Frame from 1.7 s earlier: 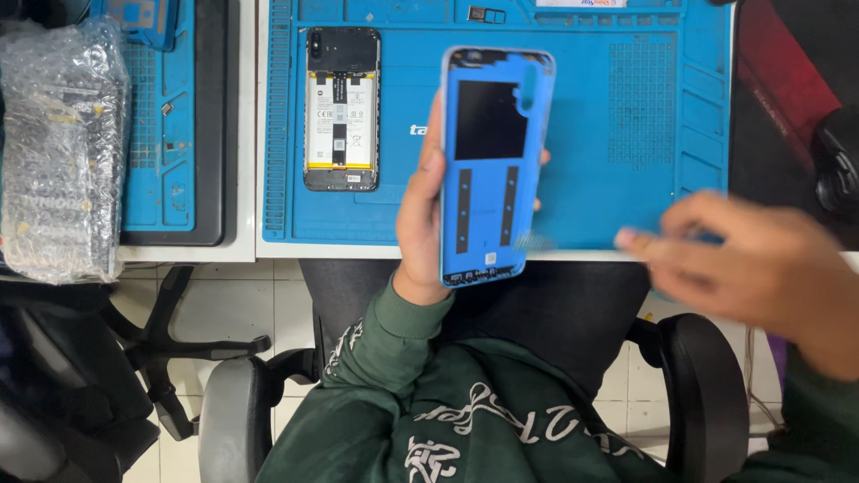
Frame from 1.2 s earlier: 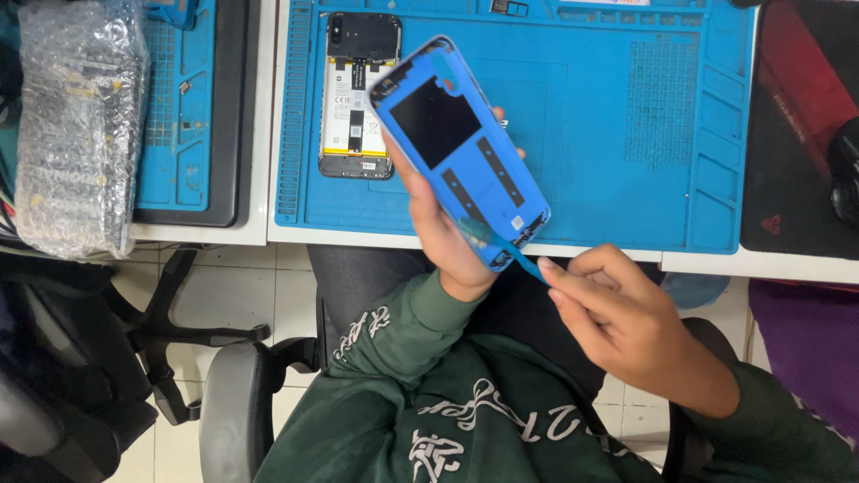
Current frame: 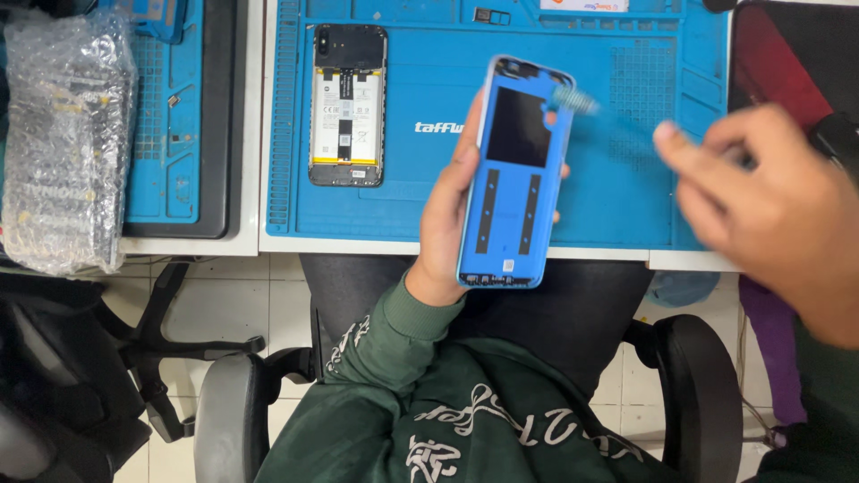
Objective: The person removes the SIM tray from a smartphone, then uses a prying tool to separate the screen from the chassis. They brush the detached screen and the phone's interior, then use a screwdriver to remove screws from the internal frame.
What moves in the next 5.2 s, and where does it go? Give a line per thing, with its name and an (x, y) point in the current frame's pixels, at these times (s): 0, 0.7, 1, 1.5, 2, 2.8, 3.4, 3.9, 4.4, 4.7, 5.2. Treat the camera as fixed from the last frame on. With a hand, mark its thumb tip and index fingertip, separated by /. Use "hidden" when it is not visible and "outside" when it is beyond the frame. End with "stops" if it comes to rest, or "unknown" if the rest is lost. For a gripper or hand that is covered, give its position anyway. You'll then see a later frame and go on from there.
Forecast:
blue phone back cover: (515, 173) (530, 177) (542, 195) (510, 167) (440, 142) (522, 170) (544, 200) (514, 169) (533, 184) (520, 175) (462, 149)
blue toothbrush: (651, 134) (629, 177) (644, 97) (645, 153) (567, 264) (531, 191) (631, 104) (615, 158) (641, 106) (660, 100) (585, 254)
left hand: (466, 147)/(490, 86) (480, 147)/(514, 90) (491, 152)/(533, 102) (455, 146)/(479, 82) (384, 149)/(380, 84) (477, 177)/(465, 102) (496, 158)/(530, 106) (458, 139)/(488, 73) (483, 151)/(521, 92) (463, 147)/(495, 82) (405, 137)/(424, 75)
right hand: (695, 174)/(669, 142) (664, 183)/(640, 163) (688, 117)/(661, 97) (687, 177)/(662, 156) (586, 288)/(565, 259) (540, 245)/(534, 201) (687, 126)/(636, 104) (663, 186)/(629, 166) (673, 143)/(647, 117) (708, 121)/(675, 100) (616, 274)/(589, 251)

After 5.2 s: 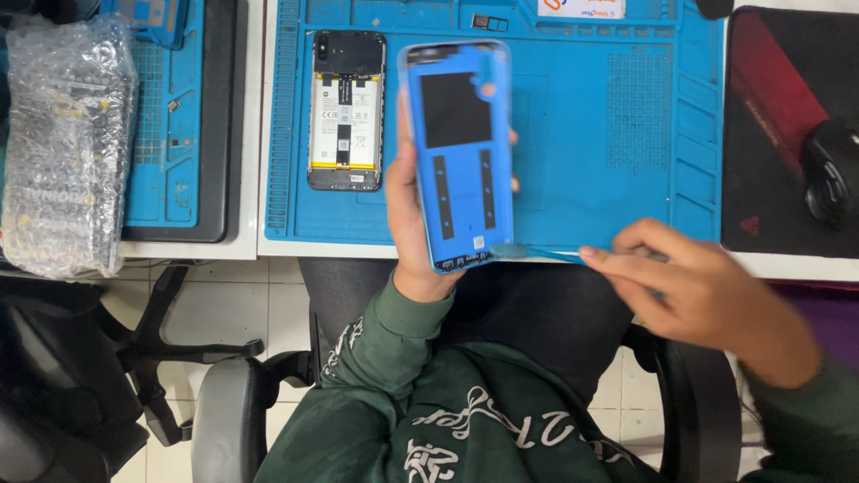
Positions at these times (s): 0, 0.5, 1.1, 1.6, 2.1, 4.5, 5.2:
blue phone back cover: (458, 154) (478, 166) (507, 179) (514, 174) (499, 167) hidden hidden
blue toothbrush: (580, 259) (528, 226) (608, 95) (619, 145) (581, 264) hidden (724, 134)
smartphone with exposed battery: (346, 110) (346, 110) (346, 110) (346, 110) (346, 110) (405, 149) (495, 151)
left hand: (401, 143)/(420, 81) (419, 165)/(419, 99) (448, 159)/(473, 94) (441, 151)/(487, 92) (432, 142)/(475, 87) (432, 199)/(363, 133) (497, 181)/(453, 90)
right hand: (611, 279)/(583, 256) (564, 248)/(537, 223) (666, 120)/(623, 96) (643, 180)/(607, 162) (650, 252)/(595, 232) (540, 54)/(557, 12) (714, 159)/(731, 125)

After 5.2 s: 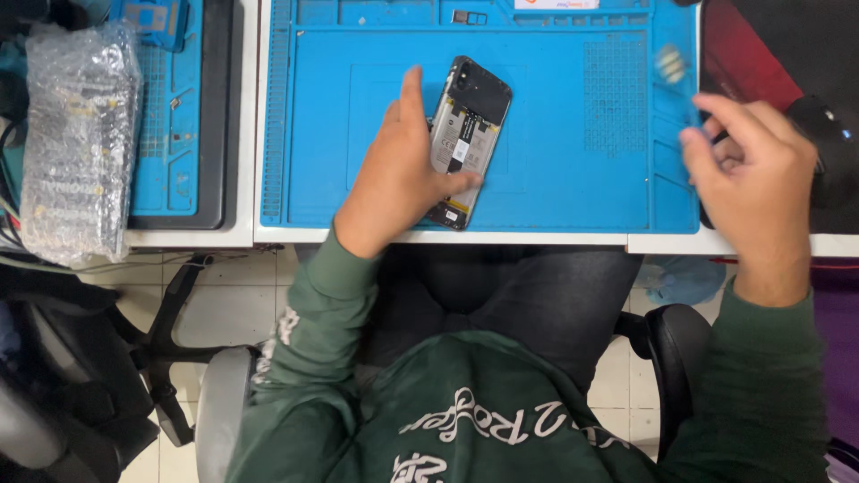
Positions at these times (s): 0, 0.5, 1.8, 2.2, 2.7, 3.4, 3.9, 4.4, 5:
blue toothbrush: (698, 114) (645, 127) (575, 171) (603, 127) (634, 130) (605, 180) (614, 209) (619, 201) (562, 261)
smartphone with exposed battery: (464, 142) (501, 156) (506, 184) (510, 198) (497, 185) (504, 189) (499, 202) (504, 221) (509, 172)
left hand: (471, 172)/(423, 85) (465, 157)/(497, 96) (472, 180)/(512, 136) (479, 188)/(518, 147) (476, 199)/(496, 133) (477, 196)/(498, 127) (471, 197)/(510, 147) (479, 200)/(525, 172) (482, 161)/(522, 134)
right hand: (690, 140)/(704, 104) (664, 152)/(650, 127) (635, 178)/(576, 160) (635, 163)/(591, 141) (650, 156)/(634, 130) (667, 177)/(615, 163) (672, 204)/(630, 184) (657, 193)/(627, 187) (603, 221)/(574, 217)

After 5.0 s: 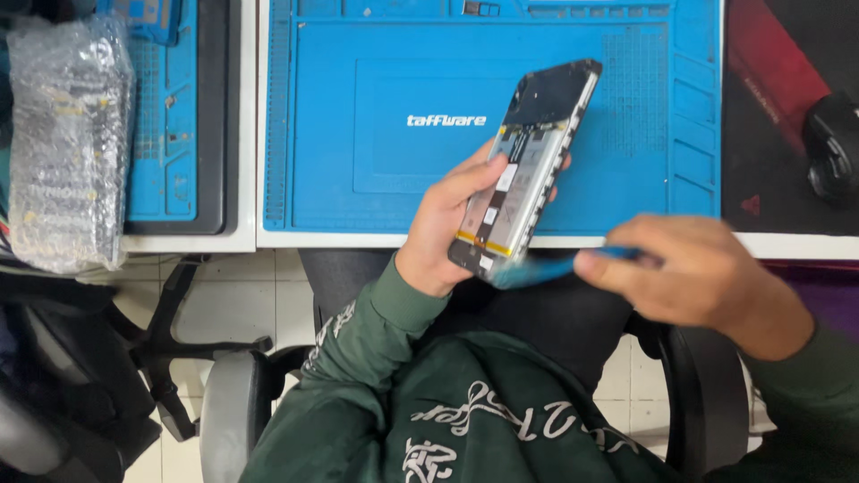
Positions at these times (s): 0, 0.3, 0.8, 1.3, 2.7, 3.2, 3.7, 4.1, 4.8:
blue toothbrush: (580, 264) (583, 247) (588, 184) (580, 183) (605, 216) (696, 117) (732, 68) (691, 82) (708, 117)
smartphone with exposed battery: (526, 172) (508, 144) (507, 111) (514, 101) (534, 119) (555, 143) (554, 152) (551, 157) (542, 155)
left hand: (497, 160)/(538, 130) (480, 132)/(521, 107) (471, 93)/(520, 69) (489, 84)/(529, 64) (507, 105)/(534, 48) (529, 129)/(564, 77) (537, 176)/(576, 103) (505, 178)/(561, 108) (496, 152)/(565, 109)
right hand: (623, 223)/(594, 219) (624, 214)/(594, 207) (629, 195)/(593, 176) (623, 180)/(596, 164) (644, 216)/(601, 203) (657, 177)/(673, 196) (741, 128)/(718, 93) (724, 121)/(709, 93) (686, 151)/(647, 139)

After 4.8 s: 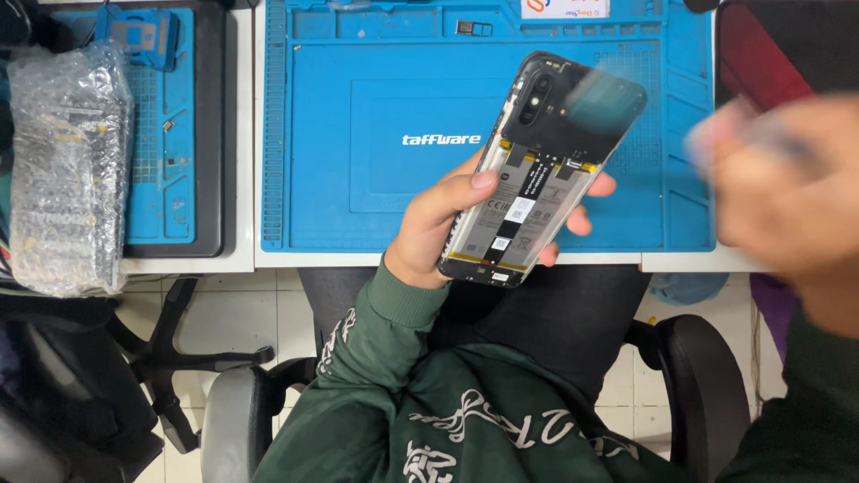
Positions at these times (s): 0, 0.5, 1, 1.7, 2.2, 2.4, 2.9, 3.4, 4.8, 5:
blue toothbrush: (711, 131) (758, 34) (645, 127) (692, 163) (662, 183) (548, 317) outside (784, 43) (768, 81) (768, 81)
smartphone with exposed battery: (540, 172) (534, 166) (531, 170) (530, 179) (539, 176) (519, 164) (513, 153) (493, 165) (476, 155) (485, 140)
left hand: (491, 171)/(563, 124) (493, 167)/(555, 123) (483, 162)/(558, 134) (477, 156)/(554, 126) (492, 150)/(559, 113) (475, 134)/(544, 100) (453, 127)/(491, 91) (454, 141)/(476, 104) (456, 133)/(482, 88) (467, 129)/(482, 82)
right hand: (689, 165)/(648, 153) (757, 112)/(723, 67) (686, 155)/(627, 132) (710, 214)/(680, 200) (652, 221)/(622, 201) (613, 320)/(553, 319) (828, 155)/(851, 125) (757, 45)/(782, 28) (831, 136)/(846, 132) (686, 151)/(696, 134)

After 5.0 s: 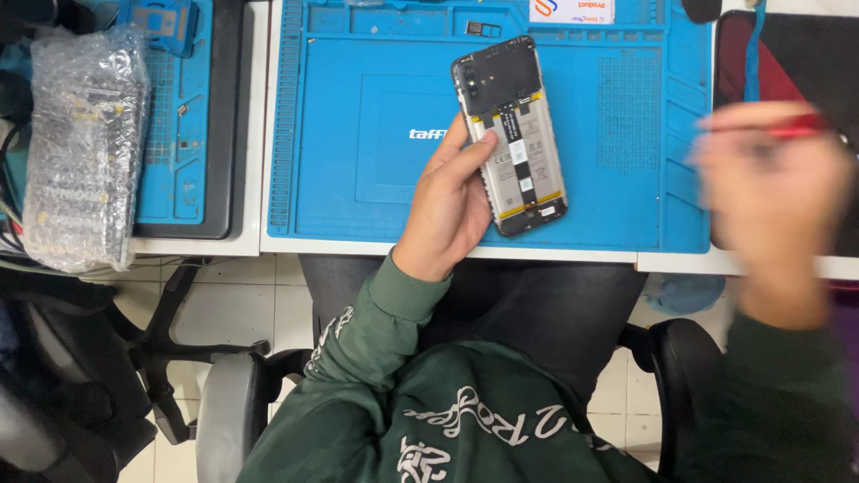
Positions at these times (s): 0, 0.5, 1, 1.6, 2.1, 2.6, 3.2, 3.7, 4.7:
smartphone with exposed battery: (510, 137) (578, 195) (588, 186) (566, 178) (551, 179) (551, 179) (551, 179) (530, 190) (518, 184)
silver screwdriver with red cap: (765, 127) (630, 147) hidden hidden hidden hidden (541, 133) (546, 185) (525, 108)
metal tweezers: hidden hidden hidden hidden hidden hidden (484, 92) (429, 113) (400, 138)
left hand: (488, 132)/(501, 92) (496, 204)/(496, 115) (480, 234)/(489, 153) (473, 227)/(482, 141) (479, 217)/(480, 141) (474, 218)/(482, 137) (446, 121)/(476, 84) (435, 116)/(435, 107) (444, 152)/(454, 142)
right hand: (688, 159)/(697, 145) (599, 160)/(586, 144) outside outside unknown

